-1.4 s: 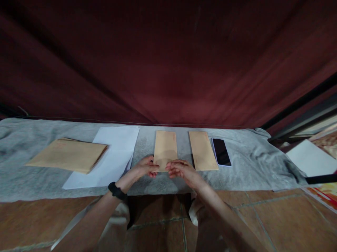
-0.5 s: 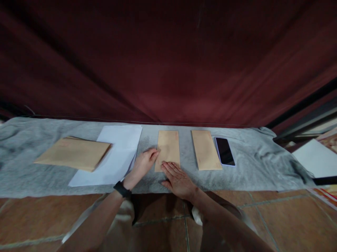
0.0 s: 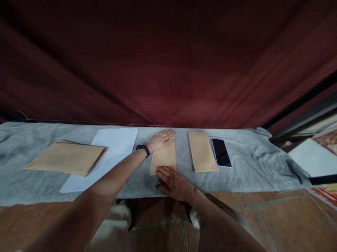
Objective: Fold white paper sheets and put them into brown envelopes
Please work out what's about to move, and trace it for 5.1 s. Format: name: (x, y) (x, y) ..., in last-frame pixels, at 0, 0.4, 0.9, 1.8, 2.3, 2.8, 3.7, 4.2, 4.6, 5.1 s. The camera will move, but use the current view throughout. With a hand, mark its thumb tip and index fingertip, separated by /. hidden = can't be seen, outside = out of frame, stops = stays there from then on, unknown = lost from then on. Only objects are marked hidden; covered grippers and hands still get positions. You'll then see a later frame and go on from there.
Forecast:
left hand: (171, 142)/(173, 134) (172, 146)/(176, 140) (172, 161)/(177, 153) (174, 194)/(176, 175) (174, 203)/(177, 176) (173, 204)/(176, 177) (173, 172)/(171, 158) (173, 173)/(175, 163) (174, 180)/(176, 171) (168, 189)/(177, 177)
right hand: (158, 190)/(155, 174) (160, 191)/(155, 175) (168, 172)/(164, 174) (166, 164)/(160, 158) (164, 158)/(162, 149) (167, 152)/(170, 142) (173, 155)/(171, 147) (174, 154)/(170, 147) (164, 159)/(160, 153) (166, 157)/(165, 148)

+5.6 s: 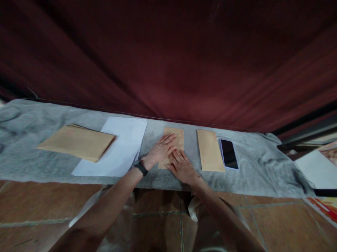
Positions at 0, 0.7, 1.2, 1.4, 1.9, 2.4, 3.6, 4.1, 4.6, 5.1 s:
left hand: (175, 147)/(176, 139) (179, 143)/(181, 135) (181, 152)/(185, 143) (180, 156)/(186, 149) (179, 166)/(186, 157) (182, 168)/(186, 160) (182, 168)/(186, 162) (182, 171)/(187, 167) (179, 174)/(181, 174) (178, 177)/(183, 174)
right hand: (168, 166)/(168, 154) (162, 189)/(159, 169) (167, 181)/(161, 172) (170, 177)/(163, 173) (172, 175)/(169, 180) (185, 157)/(177, 158) (182, 150)/(182, 148) (179, 150)/(178, 149) (178, 150)/(176, 150) (178, 150)/(174, 151)

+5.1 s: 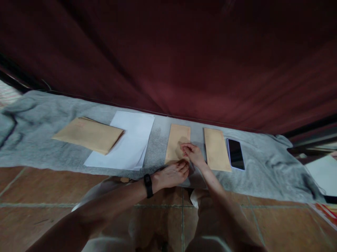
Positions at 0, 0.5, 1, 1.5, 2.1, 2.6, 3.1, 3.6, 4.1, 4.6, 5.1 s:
brown paper envelope: (179, 143) (179, 143) (178, 144) (179, 144) (180, 144) (178, 144) (178, 144) (177, 143) (175, 141) (175, 131) (184, 133)
left hand: (184, 174)/(188, 171) (185, 173)/(186, 174) (185, 143)/(186, 134) (188, 142)/(190, 134) (187, 151)/(191, 142) (189, 163)/(192, 150) (187, 167)/(189, 157) (183, 165)/(191, 161) (182, 160)/(186, 154) (166, 130)/(169, 125) (170, 135)/(169, 132)
right hand: (184, 147)/(180, 148) (179, 154)/(178, 143) (174, 161)/(174, 152) (167, 178)/(165, 162) (182, 161)/(175, 160) (194, 145)/(190, 145) (192, 148)/(190, 152) (190, 145)/(189, 150) (189, 147)/(188, 151) (186, 143)/(183, 144) (188, 141)/(183, 143)

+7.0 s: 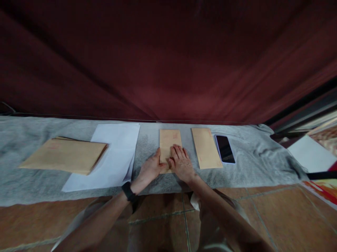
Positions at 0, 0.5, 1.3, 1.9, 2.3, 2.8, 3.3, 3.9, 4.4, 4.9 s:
left hand: (166, 165)/(162, 151) (172, 152)/(173, 144) (184, 177)/(181, 160) (185, 184)/(186, 167) (185, 185)/(186, 167) (185, 186)/(185, 168) (185, 187)/(185, 167) (185, 188)/(184, 167) (182, 190)/(183, 168) (173, 172)/(179, 170)
right hand: (169, 160)/(171, 148) (172, 159)/(171, 148) (177, 150)/(176, 141) (177, 146)/(176, 137) (175, 144)/(175, 136) (176, 150)/(174, 142) (176, 148)/(175, 141) (177, 152)/(175, 145) (177, 156)/(173, 150) (178, 158)/(173, 151)

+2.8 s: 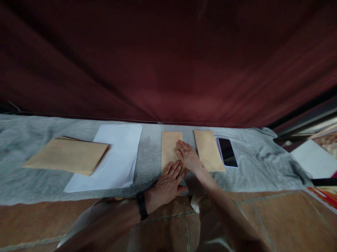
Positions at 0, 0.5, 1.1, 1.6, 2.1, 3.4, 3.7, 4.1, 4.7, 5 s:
left hand: (187, 189)/(188, 170) (187, 190)/(187, 170) (187, 191)/(186, 170) (184, 193)/(185, 171) (176, 175)/(182, 172) (175, 168)/(177, 153) (178, 166)/(179, 151) (180, 164)/(181, 149) (181, 159)/(181, 147) (181, 159)/(181, 147)
right hand: (178, 152)/(176, 144) (179, 150)/(177, 143) (179, 154)/(177, 147) (179, 158)/(176, 152) (181, 160)/(176, 153) (179, 172)/(177, 153) stops

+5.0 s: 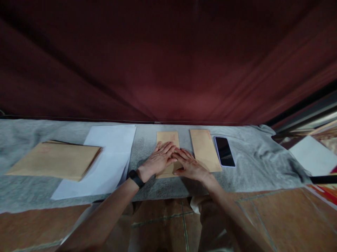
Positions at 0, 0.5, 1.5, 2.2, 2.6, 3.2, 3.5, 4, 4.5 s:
left hand: (176, 160)/(177, 148) (177, 158)/(178, 147) (177, 152)/(178, 142) (175, 152)/(175, 142) (177, 160)/(177, 147) (177, 172)/(179, 156) (178, 161)/(179, 149) (179, 149)/(179, 139) (179, 161)/(179, 148)
right hand: (175, 174)/(171, 155) (176, 174)/(171, 156) (175, 175)/(173, 155) (177, 175)/(175, 154) (178, 174)/(177, 152) stops

